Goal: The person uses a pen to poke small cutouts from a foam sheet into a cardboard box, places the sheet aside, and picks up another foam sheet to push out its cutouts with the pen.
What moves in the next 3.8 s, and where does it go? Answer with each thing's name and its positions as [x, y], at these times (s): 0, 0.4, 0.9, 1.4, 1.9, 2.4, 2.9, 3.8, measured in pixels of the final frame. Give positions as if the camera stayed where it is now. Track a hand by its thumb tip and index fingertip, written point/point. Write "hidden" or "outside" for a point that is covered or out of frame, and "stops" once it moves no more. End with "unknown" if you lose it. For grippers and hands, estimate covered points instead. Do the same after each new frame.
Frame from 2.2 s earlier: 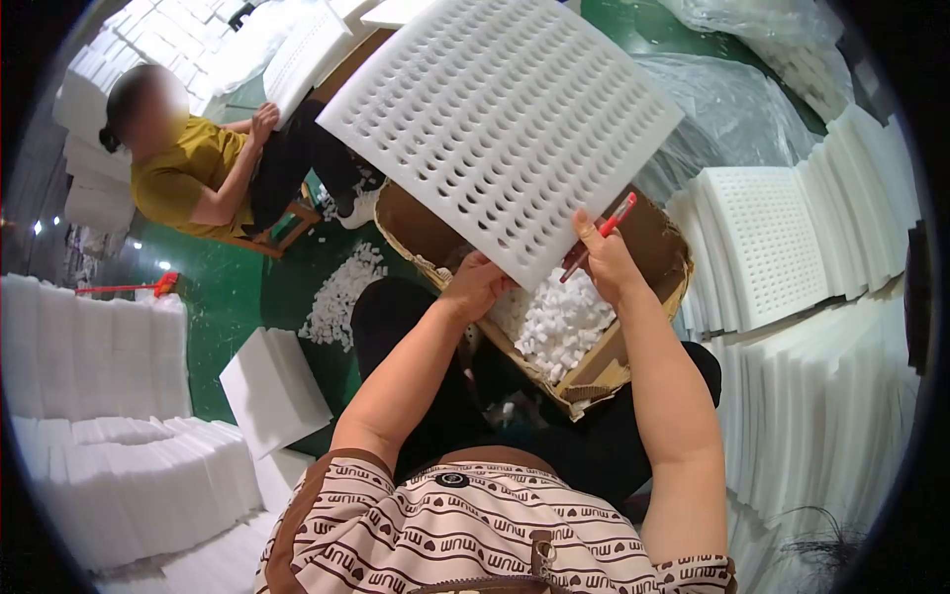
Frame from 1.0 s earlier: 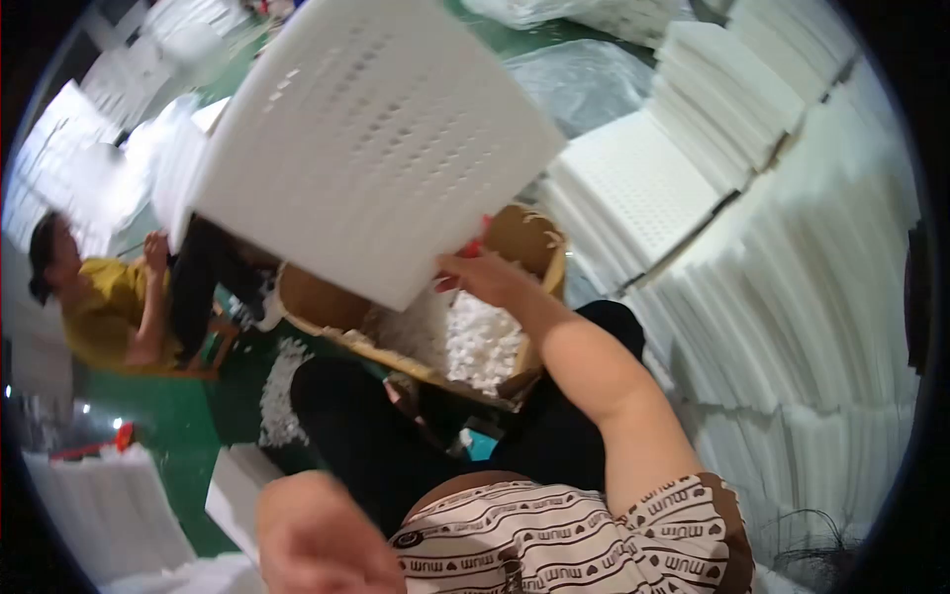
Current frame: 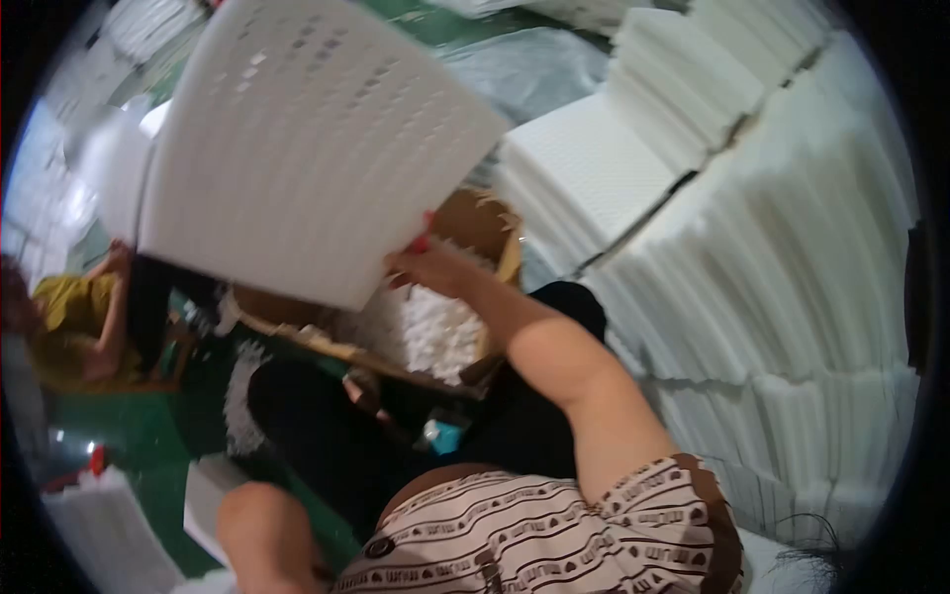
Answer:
white perforated foam sheet: [312, 148] [280, 174] [244, 204] [230, 188] [223, 196] [239, 252] [403, 86] [578, 154]
red pen: [419, 245] [417, 253] [414, 260] [412, 262] [512, 180] [471, 190] [517, 183] [627, 216]
left hand: outside [278, 373]/[228, 342] [344, 336]/[329, 300] [341, 318]/[336, 297] [275, 353]/[271, 331] [269, 280]/[227, 250] [287, 352]/[272, 329] [276, 413]/[262, 394]
right hand: [389, 261]/[382, 258] [396, 256]/[386, 257] [394, 269]/[381, 264] [383, 264]/[371, 254] [479, 170]/[466, 159] [438, 205]/[442, 194] [501, 165]/[497, 171] [613, 190]/[607, 200]

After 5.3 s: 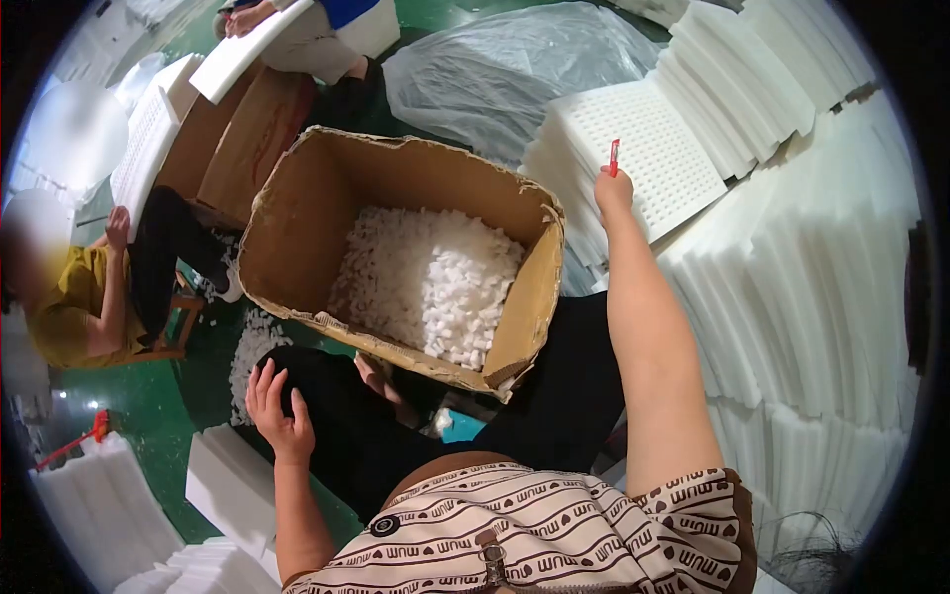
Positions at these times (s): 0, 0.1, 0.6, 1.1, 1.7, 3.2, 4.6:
white perforated foam sheet: [229, 490] [229, 490] [229, 490] [229, 490] [230, 497] [151, 398] [375, 251]
red pen: [613, 163] [615, 167] [622, 171] hidden hidden [511, 180] [538, 189]
left hand: [294, 396]/[287, 374] [297, 395]/[290, 373] [286, 400]/[274, 386] [277, 441]/[256, 427] [280, 497]/[262, 499] [85, 510]/[83, 500] [280, 339]/[294, 322]
right hand: [606, 171]/[600, 173] [607, 173]/[603, 177] [595, 191]/[587, 197] [585, 180]/[579, 184] [600, 187]/[599, 190] [497, 186]/[485, 182] [504, 198]/[503, 204]

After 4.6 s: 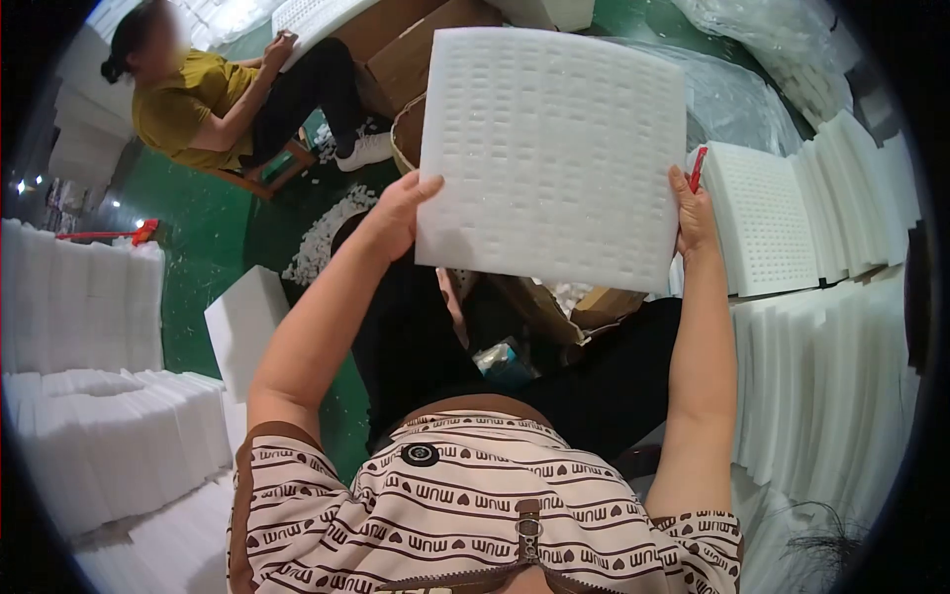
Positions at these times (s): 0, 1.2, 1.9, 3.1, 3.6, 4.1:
white perforated foam sheet: [552, 157] [590, 152] [568, 126] [558, 165] [556, 170] [536, 175]
red pen: [695, 178] [686, 199] [582, 217] [621, 259] [626, 265] [599, 271]
left hand: [437, 179]/[449, 178] [517, 152]/[524, 159] [517, 157]/[528, 158] [499, 206]/[513, 188] [497, 212]/[512, 192] [492, 223]/[505, 201]
right hand: [669, 170]/[662, 178] [695, 169]/[667, 176] [568, 192]/[580, 207] [611, 234]/[598, 261] [620, 244]/[605, 261] [576, 247]/[573, 270]

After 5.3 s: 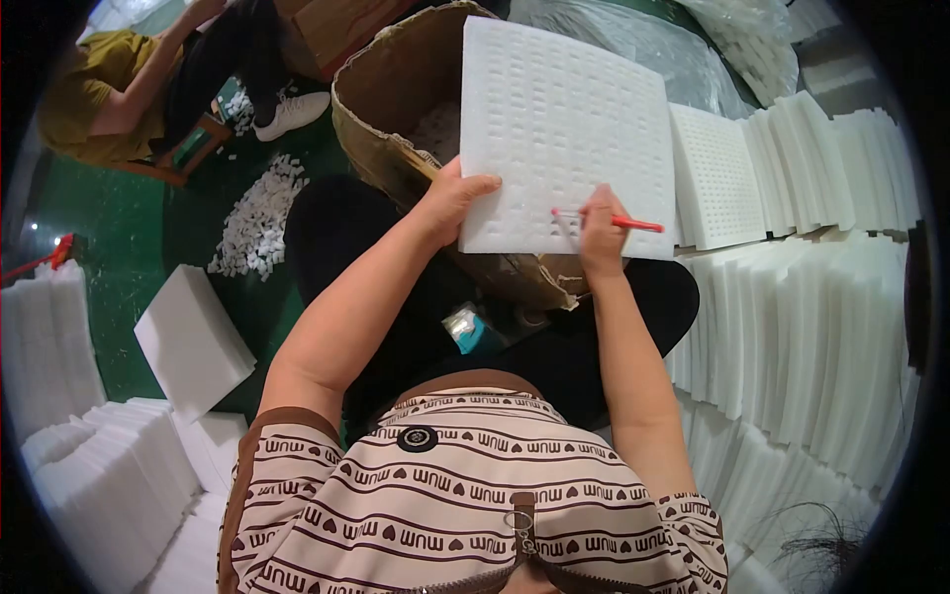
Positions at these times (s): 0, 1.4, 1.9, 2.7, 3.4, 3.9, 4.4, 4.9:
red pen: [607, 220] [599, 201] [597, 186] [615, 179] [611, 170] [632, 169] [613, 162] [586, 168]
right hand: [604, 193]/[584, 215] [594, 167]/[589, 192] [595, 161]/[580, 185] [609, 152]/[596, 177] [600, 143]/[589, 169] [617, 139]/[600, 163] [582, 134]/[572, 157] [548, 147]/[549, 171]

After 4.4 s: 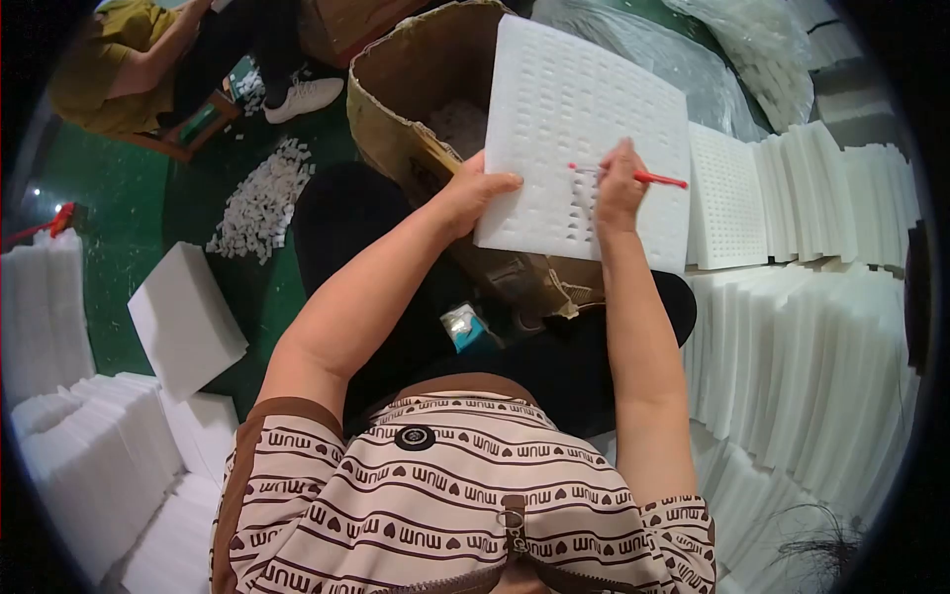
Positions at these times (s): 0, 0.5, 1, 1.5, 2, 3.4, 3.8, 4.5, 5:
white perforated foam sheet: [588, 146] [588, 148] [588, 148] [589, 148] [587, 149] [590, 150] [608, 147] stops
red pen: [629, 175] [602, 179] [570, 195] [580, 199] [592, 212] [593, 225] [572, 228] [618, 209] [609, 200]
left hand: [514, 187]/[519, 161] [517, 187]/[520, 161] [517, 188]/[521, 164] [520, 186]/[520, 162] [522, 187]/[523, 163] [522, 183]/[527, 160] [543, 170]/[550, 153] [542, 172]/[545, 158] [543, 173]/[546, 161]
right hand: [601, 144]/[588, 167] [566, 155]/[564, 179] [561, 163]/[561, 184] [568, 176]/[563, 190] [574, 188]/[567, 207] [568, 202]/[564, 226] [556, 195]/[558, 211] [598, 180]/[587, 202] [590, 171]/[579, 191]

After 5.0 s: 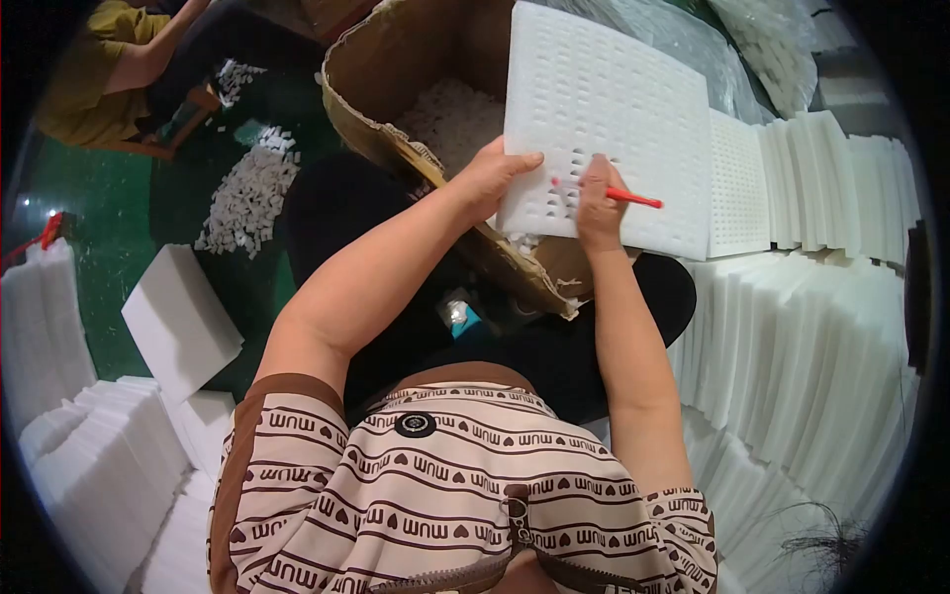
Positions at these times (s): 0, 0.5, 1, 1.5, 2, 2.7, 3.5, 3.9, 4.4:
red pen: [607, 192] [589, 188] [601, 164] [619, 156] [611, 149] [562, 176] [586, 194] [603, 202] [597, 217]
left hand: [536, 162]/[539, 147] [541, 161]/[545, 145] [543, 162]/[547, 144] [544, 176]/[546, 137] [543, 183]/[547, 137] [529, 136]/[549, 141] stops
right hand: [587, 161]/[575, 181] [573, 151]/[566, 171] [596, 135]/[580, 154] [610, 128]/[593, 151] [596, 121]/[580, 143] [537, 147]/[546, 164] [550, 163]/[553, 184] [589, 169]/[576, 194] [574, 191]/[566, 210]

